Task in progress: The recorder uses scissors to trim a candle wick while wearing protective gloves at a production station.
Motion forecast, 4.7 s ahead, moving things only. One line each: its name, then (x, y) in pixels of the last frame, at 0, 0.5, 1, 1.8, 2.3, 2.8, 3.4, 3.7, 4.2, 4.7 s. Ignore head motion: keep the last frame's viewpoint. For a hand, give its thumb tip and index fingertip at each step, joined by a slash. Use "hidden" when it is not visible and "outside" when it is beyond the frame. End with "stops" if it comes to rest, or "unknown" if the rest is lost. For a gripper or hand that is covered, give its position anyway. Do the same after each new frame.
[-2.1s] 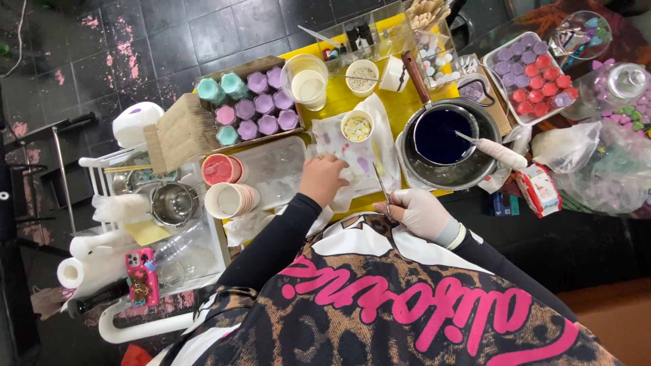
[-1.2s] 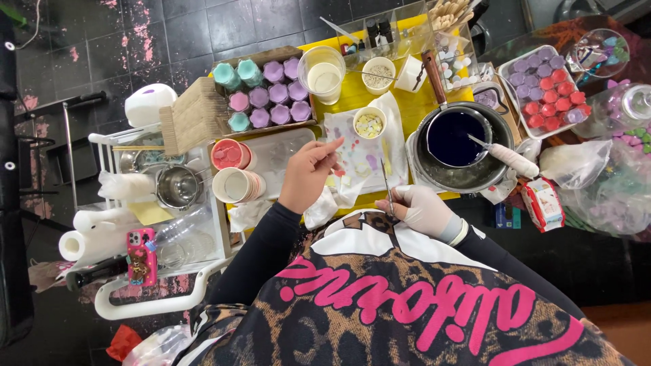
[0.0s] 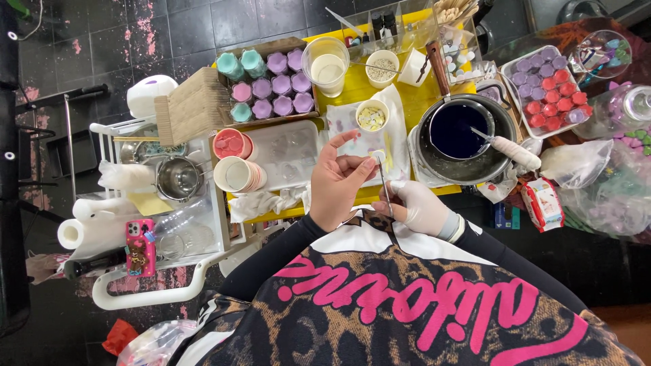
small metal scissors: (384, 187) (387, 188) (386, 188) (388, 185) (389, 186) (388, 186) (390, 189) (401, 166) stops
pale yellow wick sticker piece: (378, 156) (380, 157) (379, 155) (380, 154) (381, 157) (375, 160) (357, 148) (374, 172) (358, 169) (369, 173)
left hand: (369, 162)/(356, 135) (371, 163)/(356, 137) (371, 162)/(354, 137) (371, 161)/(355, 133) (370, 163)/(359, 135) (368, 165)/(357, 126) (354, 153)/(352, 133) (366, 173)/(369, 155) (349, 164)/(359, 161) (369, 175)/(368, 180)
right hand: (374, 209)/(389, 210) (375, 210)/(390, 209) (375, 207)/(385, 208) (384, 201)/(382, 203) (380, 207)/(390, 212) (383, 205)/(404, 213) (384, 204)/(391, 216) (386, 179)/(381, 178) (387, 181)/(384, 186) (390, 182)/(392, 191)

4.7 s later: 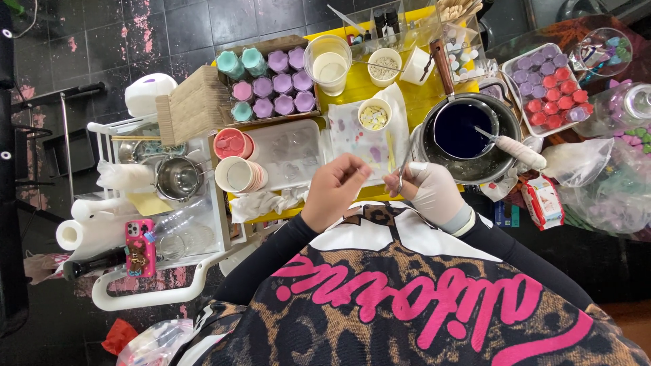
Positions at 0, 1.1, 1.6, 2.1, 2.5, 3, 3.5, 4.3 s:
small metal scissors: (403, 168) (381, 185) (379, 171) (374, 145) (378, 145) (380, 168) (382, 169) (389, 167)
pale yellow wick sticker piece: (368, 171) (371, 157) (371, 139) (373, 118) (375, 117) (370, 146) (364, 183) (368, 177)
left hand: (368, 173)/(367, 178) (366, 159)/(366, 167) (368, 141)/(366, 147) (372, 118)/(366, 121) (371, 117)/(364, 119) (353, 140)/(366, 122) (344, 186)/(345, 136) (364, 179)/(362, 185)
right hand: (389, 180)/(391, 189) (372, 207)/(386, 209) (371, 184)/(378, 197) (372, 148)/(371, 157) (371, 151)/(378, 167) (374, 179)/(381, 195) (373, 182)/(370, 187) (378, 179)/(380, 187)

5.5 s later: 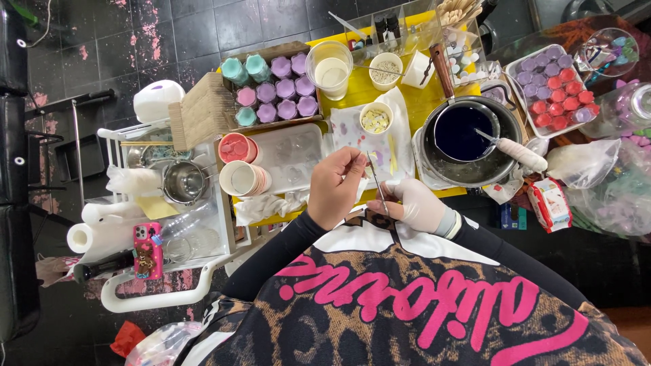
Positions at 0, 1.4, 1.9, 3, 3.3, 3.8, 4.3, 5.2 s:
small metal scissors: (378, 186) (379, 148) (380, 148) (387, 176) (385, 177) (376, 183) (386, 181) (384, 183)
pale yellow wick sticker piece: (366, 157) (378, 121) (378, 116) hidden hidden hidden hidden hidden
left hand: (363, 158)/(364, 164) (375, 120)/(372, 123) (378, 116)/(369, 121) (365, 164)/(361, 158) (361, 153)/(361, 148) (351, 152)/(354, 138) (352, 150)/(354, 154) (369, 159)/(369, 161)
right hand: (371, 207)/(375, 209) (378, 154)/(368, 159) (374, 158)/(379, 172) (380, 189)/(388, 203) (379, 190)/(387, 203) (369, 204)/(386, 207) (375, 199)/(390, 200) (375, 201)/(390, 203)

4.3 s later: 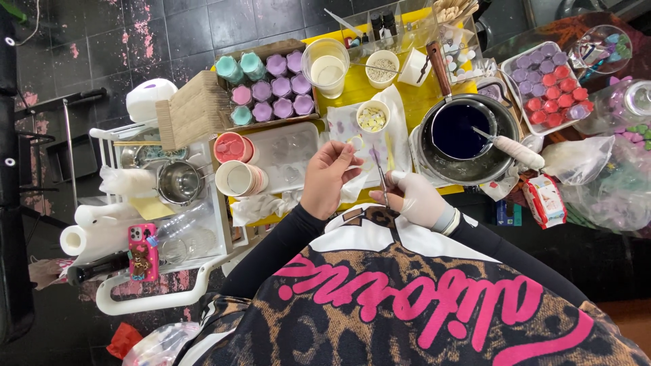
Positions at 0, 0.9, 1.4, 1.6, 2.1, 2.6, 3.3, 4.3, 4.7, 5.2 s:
small metal scissors: (382, 180) (381, 182) (380, 182) (380, 182) (380, 181) (380, 181) (381, 184) (396, 164) (398, 167) (393, 172)
pale yellow wick sticker piece: (356, 143) (372, 150) (373, 150) (373, 150) (373, 149) (372, 149) (369, 151) (373, 167) (375, 172) (372, 178)
left hand: (348, 149)/(351, 152) (366, 157)/(366, 160) (365, 157)/(366, 160) (365, 156)/(366, 160) (365, 154)/(365, 157) (364, 155)/(363, 158) (369, 157)/(370, 154) (366, 172)/(372, 171) (341, 157)/(351, 156) (365, 177)/(365, 182)
right hand: (372, 198)/(387, 198) (372, 200)/(387, 202) (371, 200)/(389, 203) (372, 200)/(388, 203) (373, 199)/(381, 203) (374, 198)/(382, 203) (383, 197)/(375, 197) (379, 174)/(376, 177) (384, 178)/(381, 177) (379, 185)/(380, 189)

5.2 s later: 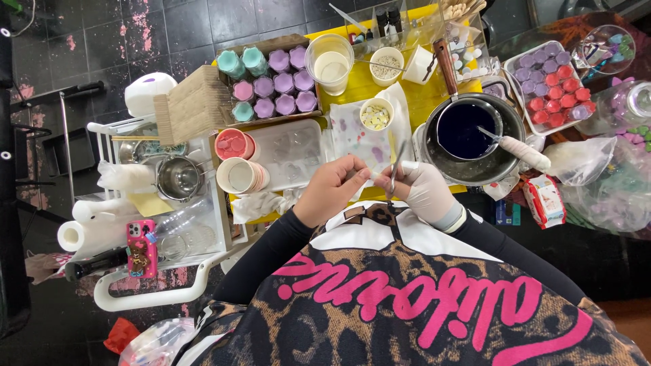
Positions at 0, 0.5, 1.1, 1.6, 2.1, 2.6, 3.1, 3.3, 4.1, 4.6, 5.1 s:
small metal scissors: (395, 169) (378, 185) (379, 182) (379, 176) (377, 145) (374, 144) (381, 158) (381, 162) (372, 165) (385, 177) (378, 187)
pale yellow wick sticker piece: (373, 175) (367, 149) (371, 152) (372, 145) (374, 117) (371, 118) (367, 134) (365, 141) (356, 176) (357, 160) (371, 155)
left hand: (367, 173)/(366, 178) (359, 152)/(361, 158) (366, 156)/(366, 162) (367, 148)/(368, 155) (371, 117)/(368, 122) (370, 119)/(365, 120) (363, 111)/(366, 112) (350, 130)/(360, 125) (353, 180)/(348, 166) (351, 161)/(353, 165) (363, 155)/(365, 163)
right hand: (380, 182)/(381, 186) (368, 204)/(375, 205) (369, 202)/(379, 202) (369, 192)/(374, 199) (371, 149)/(377, 170) (370, 153)/(362, 154) (374, 167)/(384, 185) (374, 172)/(387, 192) (364, 182)/(365, 185) (372, 188)/(375, 196) (370, 207)/(381, 209)

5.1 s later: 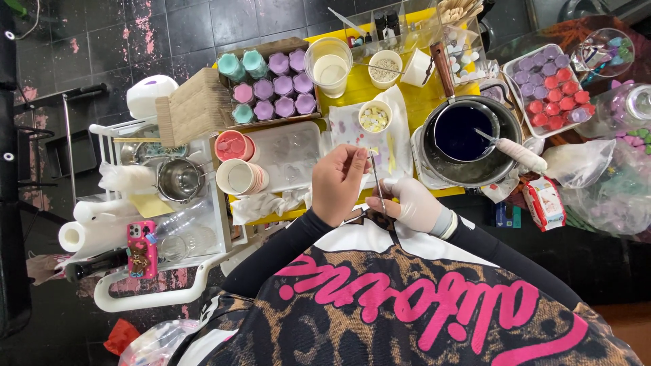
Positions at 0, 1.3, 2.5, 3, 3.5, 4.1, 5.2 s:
small metal scissors: (377, 185) (376, 152) (391, 174) (389, 176) (381, 180) stops
pale yellow wick sticker piece: (371, 153) (374, 125) hidden hidden hidden hidden hidden
pale yellow wick sticker piece: hidden hidden hidden hidden (361, 146) (368, 148) (375, 154)
left hand: (363, 153)/(365, 160) (372, 124)/(369, 132) (363, 157)/(360, 151) (367, 167)/(363, 160) (355, 152)/(356, 151) (359, 153)/(364, 155) (367, 159)/(368, 162)
right hand: (370, 205)/(381, 206) (368, 159)/(376, 177) (383, 184)/(396, 203) (382, 191)/(390, 206) (375, 198)/(385, 206) stops

